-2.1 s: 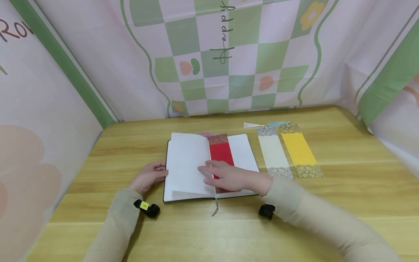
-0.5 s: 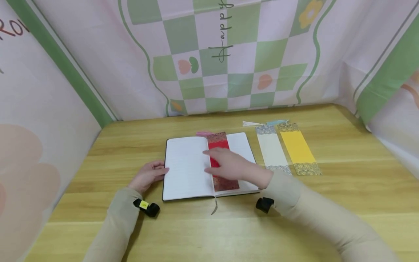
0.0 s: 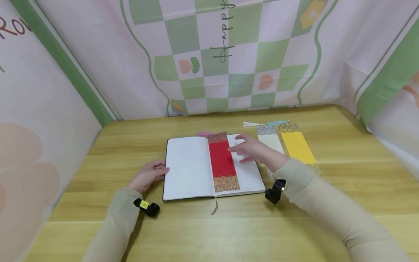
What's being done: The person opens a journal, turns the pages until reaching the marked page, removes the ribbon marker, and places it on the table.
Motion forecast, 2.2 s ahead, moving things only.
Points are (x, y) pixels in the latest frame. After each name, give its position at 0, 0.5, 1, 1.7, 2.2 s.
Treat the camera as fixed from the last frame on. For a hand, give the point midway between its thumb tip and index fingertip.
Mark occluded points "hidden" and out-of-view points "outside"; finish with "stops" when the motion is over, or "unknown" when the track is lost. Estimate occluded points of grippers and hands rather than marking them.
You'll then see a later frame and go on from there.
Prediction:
red bookmark: (222, 160) (221, 161) (215, 160) (226, 156) (247, 150)
right hand: (240, 144) (237, 147) (232, 148) (240, 140) (261, 134)

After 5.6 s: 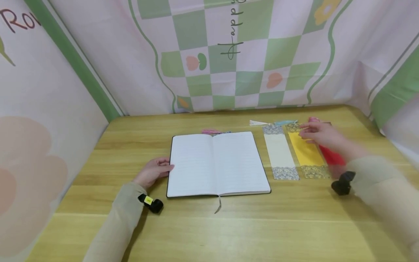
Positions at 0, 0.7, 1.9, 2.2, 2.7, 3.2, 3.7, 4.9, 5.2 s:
right hand: (306, 131) (260, 138) (249, 144) (249, 144) (249, 147) (244, 145) (234, 137) (218, 178) (221, 180)

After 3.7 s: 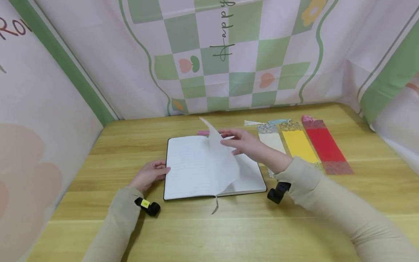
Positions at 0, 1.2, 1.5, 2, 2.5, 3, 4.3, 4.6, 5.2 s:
right hand: (228, 137) (214, 178) (217, 181) (232, 164) (239, 147) (244, 143) (240, 144) (234, 137) (211, 172)

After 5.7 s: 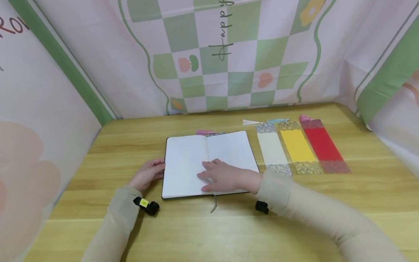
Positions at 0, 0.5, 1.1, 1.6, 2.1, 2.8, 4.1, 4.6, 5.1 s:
right hand: (209, 182) (209, 184) (223, 165) (237, 147) (241, 142) (242, 147) (215, 164) (209, 178) (207, 181)

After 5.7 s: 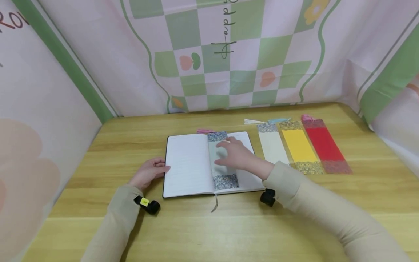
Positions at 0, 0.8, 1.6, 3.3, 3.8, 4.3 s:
pale blue bookmark: (221, 159) (222, 159) (229, 157) hidden hidden (353, 144)
right hand: (224, 155) (224, 154) (239, 147) unknown

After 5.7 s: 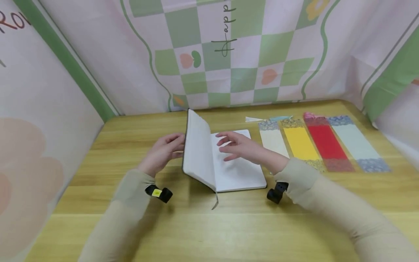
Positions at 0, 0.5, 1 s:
black journal with white pages: (218, 158) (230, 158) hidden
left hand: (195, 138) (232, 149) unknown
right hand: (227, 143) (235, 129) unknown

